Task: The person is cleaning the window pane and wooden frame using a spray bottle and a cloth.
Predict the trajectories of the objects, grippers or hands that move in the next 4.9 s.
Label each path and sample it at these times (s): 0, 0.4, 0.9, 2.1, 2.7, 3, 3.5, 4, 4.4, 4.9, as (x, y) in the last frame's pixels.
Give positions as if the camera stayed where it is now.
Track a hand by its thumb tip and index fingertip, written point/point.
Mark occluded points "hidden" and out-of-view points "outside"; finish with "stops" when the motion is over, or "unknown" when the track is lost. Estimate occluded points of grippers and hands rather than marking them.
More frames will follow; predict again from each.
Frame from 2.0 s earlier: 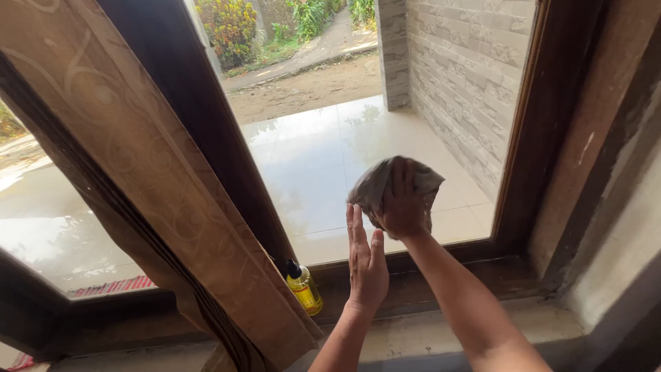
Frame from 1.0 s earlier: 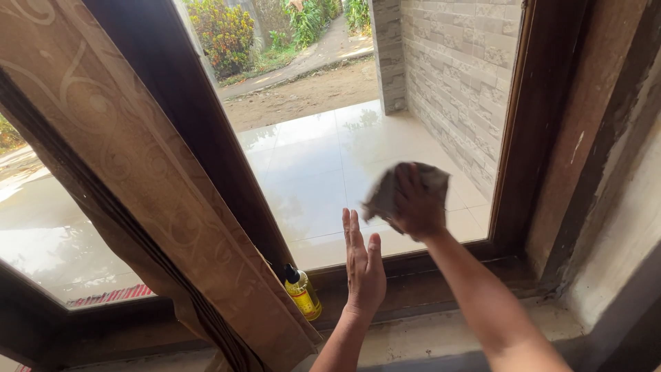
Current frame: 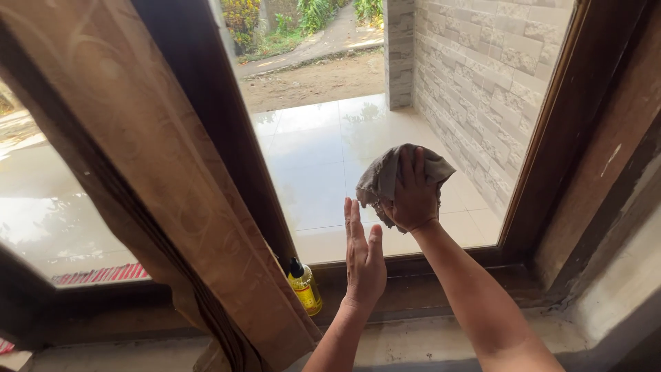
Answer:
gray-brown cleaning cloth: (404, 182) (405, 181) (473, 177) (439, 124) (345, 195) (370, 167) (296, 144) (308, 179) (286, 106) (289, 99)
left hand: (375, 227)/(353, 199) (371, 230)/(349, 205) (368, 204)/(346, 184) (328, 199)/(309, 183) (307, 205)/(292, 191) (306, 209)/(289, 193) (298, 202)/(268, 188) (311, 201)/(285, 189) (305, 185)/(276, 167) (313, 191)/(286, 170)
right hand: (377, 193)/(389, 159) (381, 193)/(390, 160) (454, 186)/(467, 144) (398, 133)/(433, 95) (330, 210)/(322, 185) (337, 194)/(328, 170) (277, 153)/(271, 122) (295, 194)/(280, 166) (268, 128)/(262, 87) (269, 115)/(264, 74)

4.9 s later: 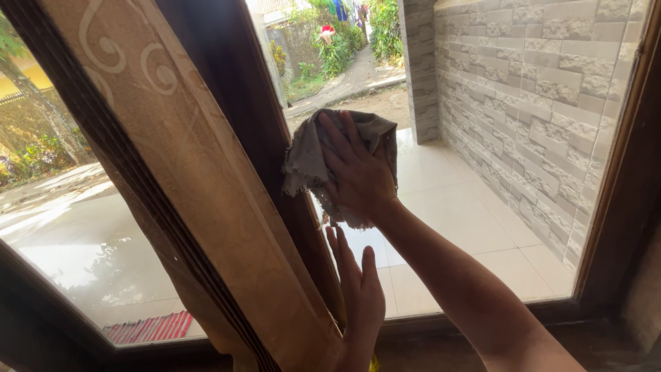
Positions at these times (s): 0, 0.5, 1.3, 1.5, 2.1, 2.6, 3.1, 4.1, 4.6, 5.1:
gray-brown cleaning cloth: (341, 160) (438, 138) (442, 124) (445, 121) (488, 182) (560, 92) (582, 160) (555, 148) (592, 154) (542, 187)
left hand: (368, 249)/(337, 227) (374, 243)/(343, 225) (396, 242)/(364, 219) (401, 240)/(368, 217) (458, 200)/(421, 168) (501, 190)/(465, 155) (496, 188)/(464, 155) (518, 215)/(473, 195) (532, 188)/(481, 173) (541, 162)/(498, 153)
right hand: (321, 176)/(317, 139) (398, 139)/(446, 92) (414, 127)/(431, 81) (412, 123)/(431, 76) (454, 177)/(475, 162) (521, 89)/(576, 36) (534, 158)/(580, 115) (502, 204)/(530, 157) (540, 186)/(567, 135) (518, 205)/(521, 175)

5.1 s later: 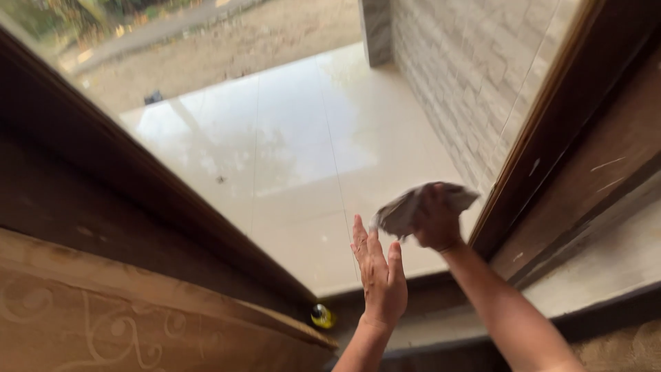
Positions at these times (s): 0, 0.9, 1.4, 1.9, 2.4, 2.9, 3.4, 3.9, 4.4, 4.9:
gray-brown cleaning cloth: (423, 209) (409, 201) (504, 113) (389, 185) (514, 113) (355, 168) (471, 120) (327, 168) (440, 121) (311, 175)
left hand: (394, 245)/(375, 221) (385, 242)/(353, 219) (390, 243)/(354, 211) (367, 248)/(329, 214) (336, 244)/(304, 207) (290, 249)/(267, 205) (275, 248)/(253, 208) (259, 248)/(232, 203) (236, 246)/(224, 202) (247, 243)/(222, 203)
right hand: (406, 219)/(410, 199) (397, 214)/(388, 198) (442, 145)/(474, 93) (373, 200)/(366, 166) (456, 150)/(488, 88) (329, 195)/(340, 145) (433, 123)/(500, 56) (292, 184)/(319, 136) (339, 184)/(372, 147) (289, 187)/(295, 153)

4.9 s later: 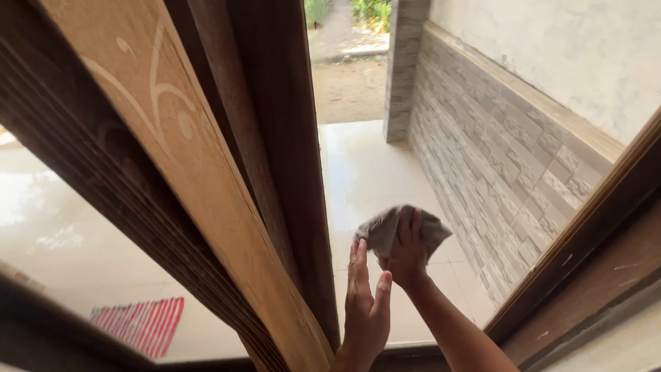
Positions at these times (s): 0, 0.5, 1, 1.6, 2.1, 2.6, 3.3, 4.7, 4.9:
gray-brown cleaning cloth: (403, 231) (489, 194) (404, 252) (392, 194) (391, 252) (367, 162) (458, 199) (465, 215) (469, 191)
left hand: (385, 274)/(361, 242) (386, 283)/(358, 253) (383, 290)/(352, 258) (372, 283)/(343, 256) (373, 271)/(332, 243) (401, 242)/(353, 211) (419, 239)/(381, 207) (487, 225)/(441, 191) (495, 224)/(450, 186)
right hand: (380, 238)/(394, 213) (450, 215)/(495, 201) (390, 263)/(392, 239) (373, 202)/(381, 168) (371, 257)/(363, 244) (346, 178)/(342, 150) (415, 202)/(460, 170) (437, 220)/(461, 191) (444, 201)/(454, 169)

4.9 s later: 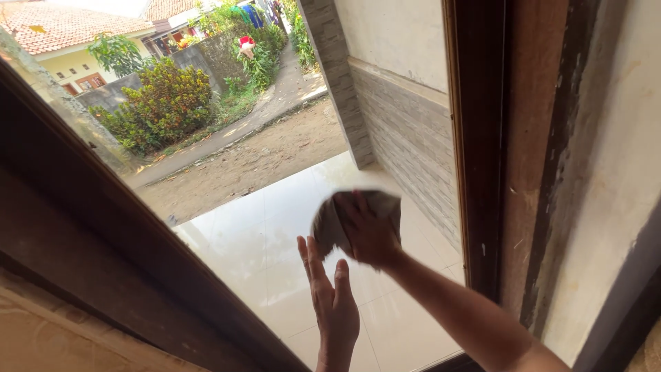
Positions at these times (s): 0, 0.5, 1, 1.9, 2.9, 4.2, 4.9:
gray-brown cleaning cloth: (357, 222) (416, 142) (428, 239) (372, 214) (334, 177) (310, 137) (425, 73)
left hand: (341, 261)/(309, 235) (350, 254)/(318, 233) (351, 259)/(320, 237) (341, 258)/(309, 237) (318, 251)/(283, 232) (299, 231)/(258, 208) (311, 219)/(273, 193)
right hand: (341, 237)/(336, 208) (372, 160)/(415, 113) (398, 241)/(438, 216) (353, 231)/(349, 199) (315, 216)/(312, 181) (289, 160)/(302, 97) (388, 102)/(410, 37)

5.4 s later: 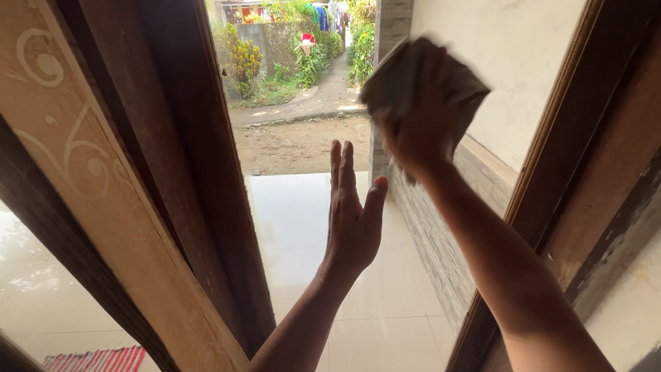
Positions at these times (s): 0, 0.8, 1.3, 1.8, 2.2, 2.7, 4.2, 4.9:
gray-brown cleaning cloth: (423, 97) (537, 61) (450, 95) (525, 34) (444, 22) (485, 28) (272, 14) outside
left hand: (382, 180)/(345, 143) (419, 152)/(383, 111) (409, 96)/(369, 65) (381, 82)/(340, 52) (365, 64)/(325, 43) (365, 60)/(326, 37) (251, 86)/(225, 73) (227, 61)/(210, 53)
right hand: (387, 116)/(429, 60) (491, 63)/(552, 18) (419, 129)/(418, 81) (478, 26)/outside (397, 33)/outside (433, 48)/outside (248, 26)/outside outside

